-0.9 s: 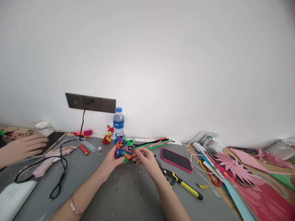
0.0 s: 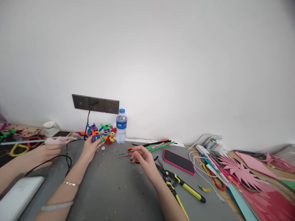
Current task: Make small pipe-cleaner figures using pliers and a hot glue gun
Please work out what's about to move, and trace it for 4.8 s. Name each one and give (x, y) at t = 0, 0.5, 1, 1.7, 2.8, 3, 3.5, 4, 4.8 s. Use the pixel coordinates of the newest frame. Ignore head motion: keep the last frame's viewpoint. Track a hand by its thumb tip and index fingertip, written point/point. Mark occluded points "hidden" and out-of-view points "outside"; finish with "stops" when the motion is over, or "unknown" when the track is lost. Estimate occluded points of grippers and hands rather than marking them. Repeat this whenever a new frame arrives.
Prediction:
purple and blue pipe-cleaner figure: (94, 133) (96, 134) (88, 132) (95, 133) (97, 133) stops
bundle of mixed-color pipe cleaners: (151, 147) (151, 147) (151, 147) (151, 147) (151, 147) (151, 147) (147, 150) stops
left hand: (101, 137)/(100, 134) (100, 140)/(98, 136) (98, 136)/(91, 134) (99, 138)/(95, 137) (95, 139)/(95, 137) (96, 140)/(95, 136) (93, 139)/(92, 135) (120, 148)/(121, 145) (131, 162)/(134, 158)
right hand: (135, 151)/(133, 151) (140, 148)/(138, 148) (140, 148)/(138, 149) (140, 147)/(137, 149) (140, 148)/(138, 149) (148, 144)/(147, 142) (149, 156)/(143, 144) (145, 151)/(143, 149) (144, 153)/(140, 153)

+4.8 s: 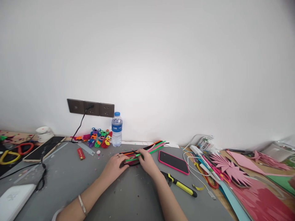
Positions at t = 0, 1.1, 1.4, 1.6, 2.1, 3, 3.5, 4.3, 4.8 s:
pair of pink pipe cleaners: (138, 154) (126, 145) (106, 111) (130, 159) (128, 193) stops
pink pipe cleaner: hidden hidden (125, 157) (125, 157) (125, 157) (128, 154) (96, 109) (126, 189) (129, 192)
left hand: (127, 165)/(130, 161) (106, 139)/(106, 141) (89, 134)/(88, 136) (111, 155)/(110, 159) (103, 166)/(104, 165) (114, 153)/(115, 157) (83, 134)/(82, 134) (106, 156)/(107, 158) (122, 191)/(126, 192)
right hand: (139, 156)/(135, 155) (145, 156)/(142, 154) (145, 153)/(143, 152) (145, 150)/(143, 150) stops

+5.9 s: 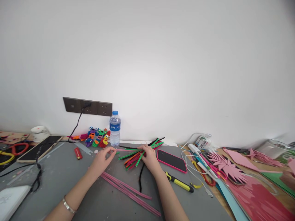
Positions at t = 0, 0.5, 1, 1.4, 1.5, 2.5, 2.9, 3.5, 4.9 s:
pink pipe cleaner: (127, 150) (128, 156) hidden hidden hidden hidden hidden hidden hidden
small bunch of green pipe cleaners: hidden hidden hidden hidden hidden hidden (141, 153) (141, 157) (102, 137)
left hand: (116, 151)/(117, 153) (119, 162)/(122, 163) (120, 157)/(119, 160) (119, 154)/(121, 158) (119, 154)/(122, 157) (121, 163)/(119, 165) (121, 156)/(121, 161) (128, 166)/(131, 165) (84, 136)/(83, 136)
right hand: (143, 154)/(137, 150) (140, 153)/(137, 153) (138, 155)/(133, 156) (136, 157)/(130, 156) (134, 156)/(131, 157) (134, 157)/(131, 158) (135, 155)/(132, 155) (130, 162)/(129, 165) (142, 152)/(140, 150)

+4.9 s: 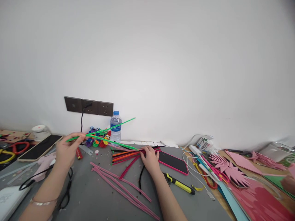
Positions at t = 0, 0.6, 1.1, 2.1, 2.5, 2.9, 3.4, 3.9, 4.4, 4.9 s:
bundle of mixed-color pipe cleaners: (136, 154) (134, 156) (134, 159) (135, 159) (133, 162) (133, 161) (132, 161) (133, 159) (133, 157) (134, 156)
small bunch of green pipe cleaners: (102, 137) (105, 144) (86, 126) (123, 194) stops
green pipe cleaner: hidden hidden hidden hidden hidden hidden hidden (126, 168) (126, 170) (111, 134)
left hand: (85, 136)/(83, 136) (94, 141)/(91, 142) (66, 128)/(63, 134) (96, 168)/(97, 170) (100, 150)/(99, 153) (117, 162)/(116, 164) (118, 175)/(119, 173) (115, 170)/(119, 173) (117, 171)/(115, 174) (84, 134)/(83, 137)
right hand: (143, 153)/(140, 150) (143, 152)/(140, 149) (146, 152)/(142, 150) (145, 151)/(141, 151) (131, 163)/(131, 155) (131, 161)/(134, 161) (131, 168)/(128, 168) (134, 160)/(129, 162) (131, 166)/(129, 163) (135, 161)/(133, 161)

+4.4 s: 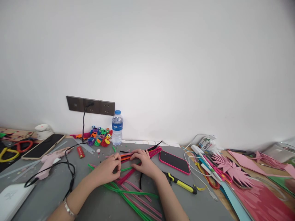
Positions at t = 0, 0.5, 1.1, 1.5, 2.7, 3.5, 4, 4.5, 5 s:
green pipe cleaner: (128, 169) (113, 133) (127, 193) (125, 195) (125, 195) (125, 195) hidden hidden hidden
green pipe cleaner: hidden hidden hidden (125, 159) (126, 160) (117, 121) (151, 199) (118, 195) hidden
left hand: (119, 170)/(117, 173) (86, 133)/(85, 136) (108, 168)/(104, 172) (116, 158)/(117, 161) (117, 161)/(117, 163) (88, 134)/(88, 136) (111, 174)/(107, 178) (97, 166)/(94, 168) (125, 174)/(119, 179)
right hand: (133, 166)/(131, 163) (136, 160)/(134, 160) (138, 161)/(133, 159) (138, 160)/(131, 152) (138, 160)/(133, 159) stops

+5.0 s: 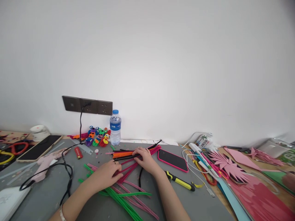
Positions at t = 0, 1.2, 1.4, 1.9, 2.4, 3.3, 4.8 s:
magenta pipe cleaner: (129, 160) (124, 152) (115, 137) (126, 184) (127, 185) hidden hidden
black pipe cleaner: hidden (118, 161) (118, 161) (118, 161) (118, 161) (118, 161) (123, 188)
left hand: (123, 174)/(118, 179) (105, 148)/(101, 155) (86, 136)/(82, 143) (99, 164)/(95, 169) (98, 165)/(100, 163) (108, 146)/(110, 141) (101, 162)/(98, 165)

